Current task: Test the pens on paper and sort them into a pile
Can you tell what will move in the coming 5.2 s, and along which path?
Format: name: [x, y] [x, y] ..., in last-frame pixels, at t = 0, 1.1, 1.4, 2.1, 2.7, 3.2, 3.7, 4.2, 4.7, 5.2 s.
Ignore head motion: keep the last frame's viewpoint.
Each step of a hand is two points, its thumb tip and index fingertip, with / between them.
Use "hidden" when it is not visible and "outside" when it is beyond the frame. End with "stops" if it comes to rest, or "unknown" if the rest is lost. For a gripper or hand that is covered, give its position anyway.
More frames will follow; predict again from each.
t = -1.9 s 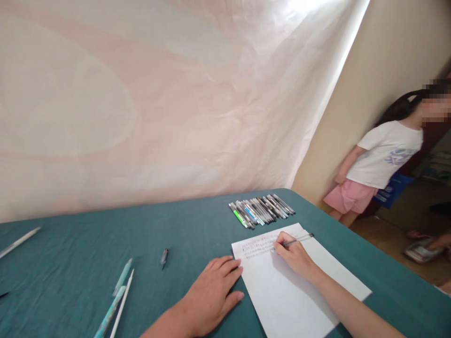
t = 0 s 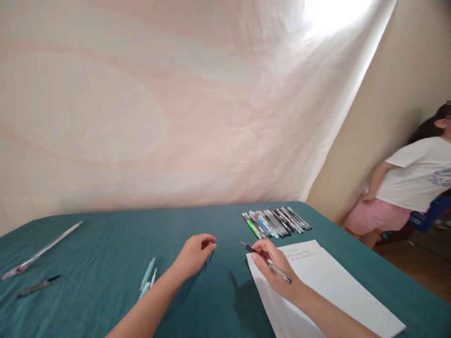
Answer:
black pen: [268, 263] [245, 275] [247, 278] [245, 279] [227, 255] [252, 221] hidden hidden hidden hidden
black pen cap: [210, 253] [223, 252] [224, 252] [224, 251] [212, 243] hidden hidden hidden hidden hidden
teal pen barrel: [144, 292] [144, 292] [144, 292] [144, 292] [144, 292] [144, 292] [144, 292] [144, 292] [132, 317] [157, 288]
white pen refill: [153, 278] [153, 278] [153, 278] [153, 278] [153, 278] [153, 278] [153, 278] [153, 278] [143, 294] [161, 278]
pale teal pen grip section: [148, 273] [148, 273] [148, 273] [148, 273] [148, 273] [148, 273] [148, 273] [148, 273] [143, 284] [151, 280]
left hand: [215, 246]/[217, 245] [220, 244]/[222, 249] [225, 247]/[224, 246] [227, 249]/[224, 246] [216, 242]/[210, 237] [219, 247]/[220, 247] [231, 262]/[230, 255] [171, 266]/[169, 261] [155, 278]/[144, 277] [159, 268]/[155, 269]
right hand: [256, 257]/[253, 251] [240, 275]/[230, 267] [240, 273]/[228, 263] [239, 273]/[226, 261] [240, 264]/[237, 267] [253, 232]/[253, 233] [250, 230]/[254, 228] [237, 239]/[241, 240] outside outside/[132, 333]

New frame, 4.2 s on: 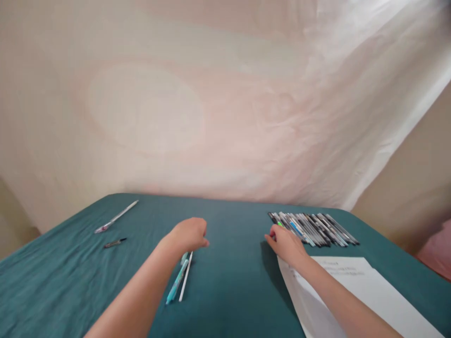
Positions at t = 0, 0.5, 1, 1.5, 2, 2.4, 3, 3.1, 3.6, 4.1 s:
teal pen barrel: [177, 282] [176, 282] [194, 264] [238, 241] [244, 250] [247, 248] [253, 245] [253, 244] [252, 241] [244, 225]
white pen refill: [186, 276] [186, 266] [199, 257] [242, 237] [246, 240] [248, 239] [265, 226] [266, 225] [266, 223] [246, 208]
pale teal pen grip section: [184, 257] [182, 258] [188, 257] [220, 249] [221, 245] [222, 242] [222, 242] [222, 242] [222, 242] hidden
left hand: [207, 248]/[206, 243] [194, 255]/[186, 253] [195, 248]/[193, 248] [224, 239]/[222, 234] [246, 240]/[241, 238] [249, 252]/[247, 242] [250, 252]/[252, 248] [251, 252]/[252, 249] [251, 247]/[253, 244] [245, 232]/[245, 231]
right hand: [268, 236]/[272, 238] [182, 305]/[172, 298] [182, 301]/[178, 295] [237, 265]/[229, 262] [253, 231]/[254, 235] [248, 233]/[252, 239] [271, 218]/[271, 224] [271, 217]/[271, 223] [272, 214]/[272, 222] [260, 217]/[256, 226]

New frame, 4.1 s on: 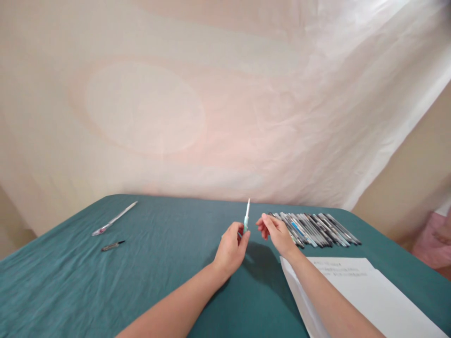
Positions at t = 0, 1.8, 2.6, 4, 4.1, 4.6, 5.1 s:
white pen refill: [248, 208] [263, 218] hidden hidden hidden hidden hidden
pale teal pen grip section: hidden [278, 205] [266, 219] stops
right hand: [263, 217]/[259, 227] [279, 206]/[275, 203] [265, 219]/[266, 221] [272, 214]/[264, 209] [273, 212]/[266, 212] [270, 215]/[266, 216] [271, 215]/[265, 213]

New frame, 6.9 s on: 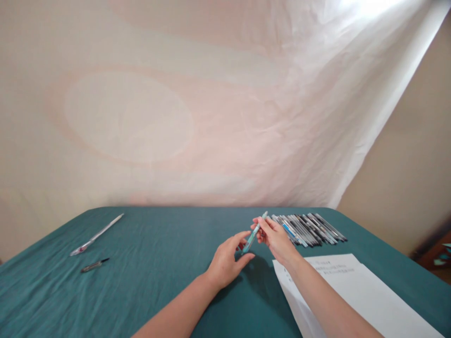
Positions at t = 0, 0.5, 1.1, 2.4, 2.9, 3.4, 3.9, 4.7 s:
teal pen barrel: [250, 240] [257, 242] [257, 247] [258, 249] [258, 249] [257, 249] [306, 224] [366, 268]
pale teal pen grip section: [261, 222] [263, 221] [259, 222] [258, 222] [257, 222] [254, 223] [283, 241] [334, 272]
left hand: [252, 257]/[250, 234] [255, 261]/[257, 242] [260, 268]/[258, 255] [264, 276]/[258, 254] [265, 277]/[260, 252] [265, 277]/[260, 250] [284, 309]/[288, 280] unknown
right hand: [261, 219]/[254, 221] [263, 219]/[256, 220] [258, 223]/[252, 227] [258, 222]/[251, 225] [257, 223]/[249, 225] [255, 226]/[255, 210] [303, 219]/[302, 205] [332, 268]/[336, 275]

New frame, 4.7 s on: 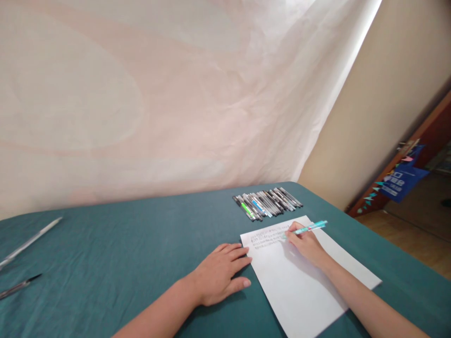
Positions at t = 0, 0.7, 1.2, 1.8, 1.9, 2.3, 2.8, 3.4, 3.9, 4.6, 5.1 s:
teal pen barrel: [311, 227] [310, 228] [312, 228] [311, 228] [311, 227] [311, 227] [313, 227] [297, 257] [246, 253] [240, 244] [248, 220]
pale teal pen grip section: [289, 236] [289, 237] [288, 236] [289, 237] [288, 236] [289, 236] [290, 236] [281, 230] [240, 226] [237, 219] [246, 198]
right hand: [287, 233]/[290, 238] [289, 235]/[291, 239] [289, 234]/[291, 239] [289, 234]/[291, 238] [289, 234]/[291, 239] [289, 234]/[291, 238] [290, 233]/[292, 238] [279, 238]/[272, 233] [237, 235]/[238, 235] [243, 229]/[234, 217] [244, 207]/[245, 199]

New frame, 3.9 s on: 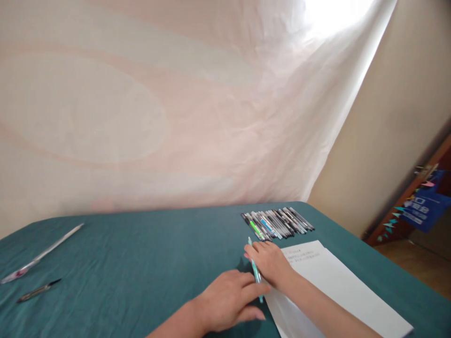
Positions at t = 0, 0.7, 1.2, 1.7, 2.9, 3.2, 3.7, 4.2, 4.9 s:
teal pen barrel: [256, 276] [251, 265] [259, 239] [245, 221] [252, 233] [252, 233] [252, 233] [253, 234] [264, 238]
pale teal pen grip section: [250, 245] [248, 237] [256, 216] [241, 215] [244, 220] [244, 220] [244, 220] [243, 221] hidden
left hand: [266, 322]/[271, 292] [257, 299]/[262, 285] [258, 306]/[261, 285] [257, 302]/[259, 294] [255, 298]/[258, 292] [254, 298]/[259, 292] [254, 299]/[259, 292] [255, 299]/[259, 292] [254, 296]/[258, 291]
right hand: [248, 255]/[249, 254] [255, 249]/[246, 235] [255, 225]/[256, 217] [246, 224]/[244, 219] unknown

